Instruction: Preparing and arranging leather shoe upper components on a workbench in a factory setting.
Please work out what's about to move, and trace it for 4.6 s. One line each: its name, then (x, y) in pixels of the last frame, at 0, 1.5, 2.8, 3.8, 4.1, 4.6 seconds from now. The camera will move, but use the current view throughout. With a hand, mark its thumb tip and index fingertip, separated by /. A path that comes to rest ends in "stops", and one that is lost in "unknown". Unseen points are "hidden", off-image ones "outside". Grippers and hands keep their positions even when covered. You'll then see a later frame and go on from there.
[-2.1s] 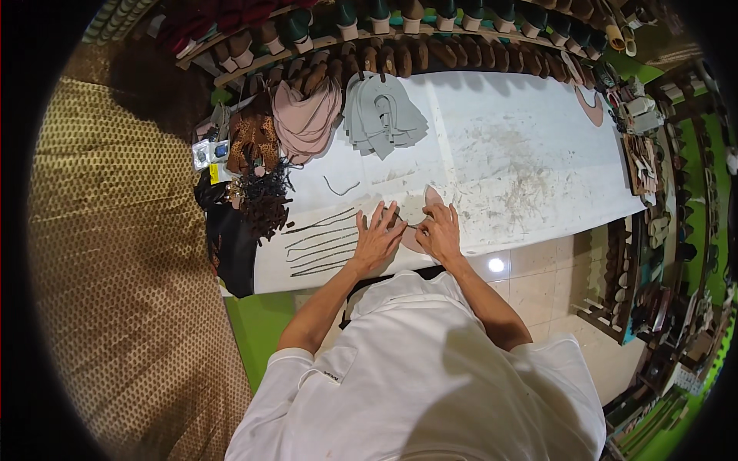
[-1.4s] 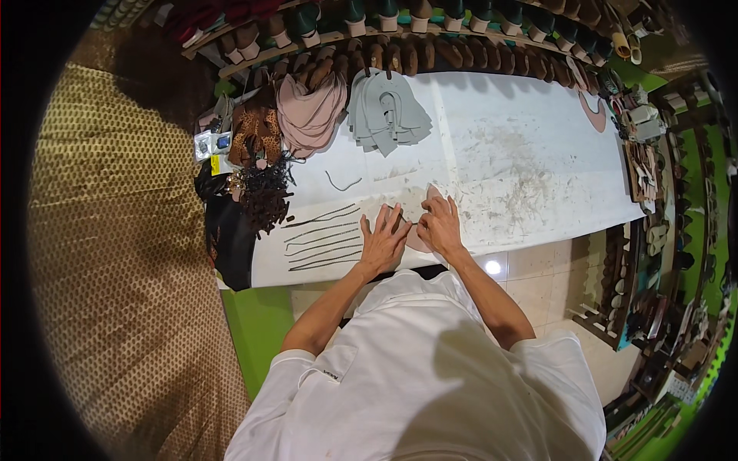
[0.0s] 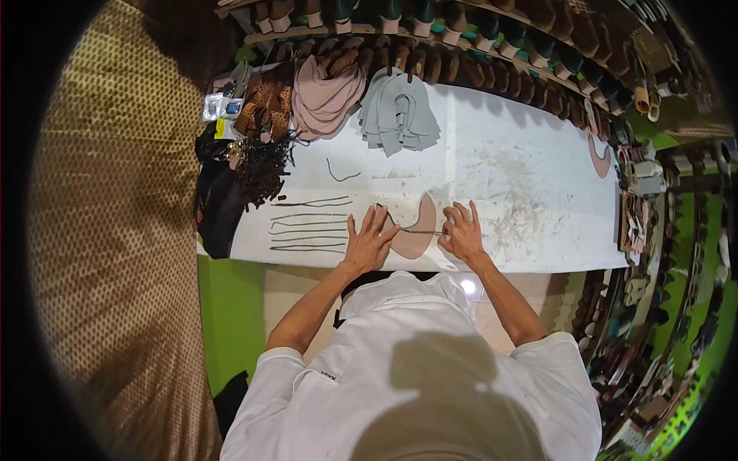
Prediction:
left hand: (387, 244)/(398, 226) (394, 249)/(402, 227) (410, 246)/(409, 225) (414, 244)/(412, 225) (415, 239)/(414, 221) (416, 241)/(417, 222)
right hand: (443, 237)/(447, 233) (423, 226)/(425, 223) (425, 227)/(427, 215) (426, 217)/(427, 214) (424, 215)/(426, 213) (421, 216)/(422, 211)

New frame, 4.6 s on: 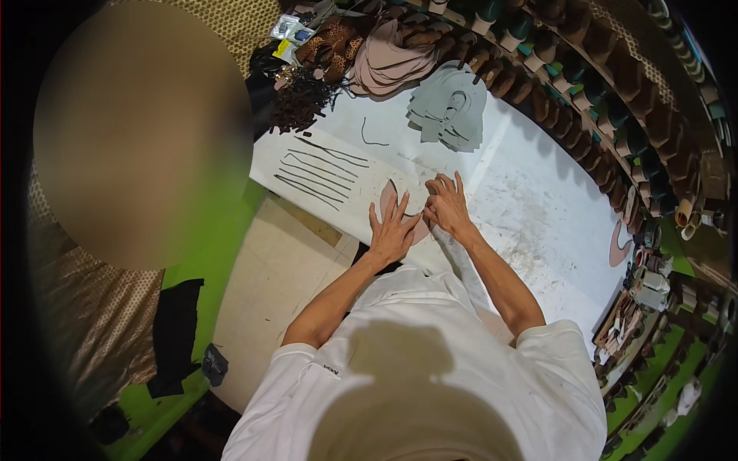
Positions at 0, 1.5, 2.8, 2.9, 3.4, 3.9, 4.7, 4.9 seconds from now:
left hand: (411, 233)/(420, 216) (418, 230)/(424, 209) (422, 224)/(428, 204) (422, 224)/(428, 203) (424, 221)/(429, 202) (426, 221)/(430, 200) (393, 223)/(393, 205) (390, 226)/(394, 209)
right hand: (428, 212)/(430, 208) (432, 204)/(436, 202) (435, 201)/(440, 197) (435, 201)/(440, 197) (440, 199)/(443, 194) (439, 195)/(444, 194) (439, 210)/(435, 198) (430, 220)/(425, 208)

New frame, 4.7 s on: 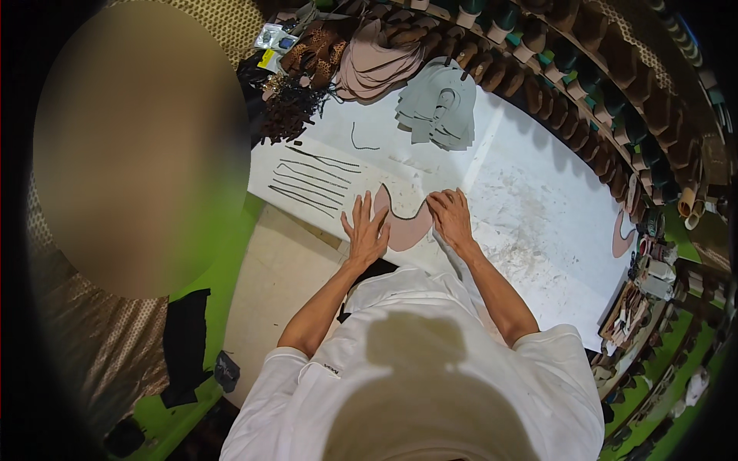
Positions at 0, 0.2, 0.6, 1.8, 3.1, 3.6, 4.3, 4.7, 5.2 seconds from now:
pink leather shoe upper: (405, 234) (403, 233) (401, 234) (404, 227) (539, 306) (591, 277) (600, 249) stops
thin black trim strip: (405, 218) (404, 217) (402, 217) (405, 213) (546, 297) (596, 269) (604, 240) stops
right hand: (434, 210)/(429, 199) (425, 221)/(420, 209) (418, 227)/(413, 216) (435, 214)/(439, 214) (564, 308)/(563, 307) (610, 283)/(611, 281) (617, 248)/(617, 248) stops

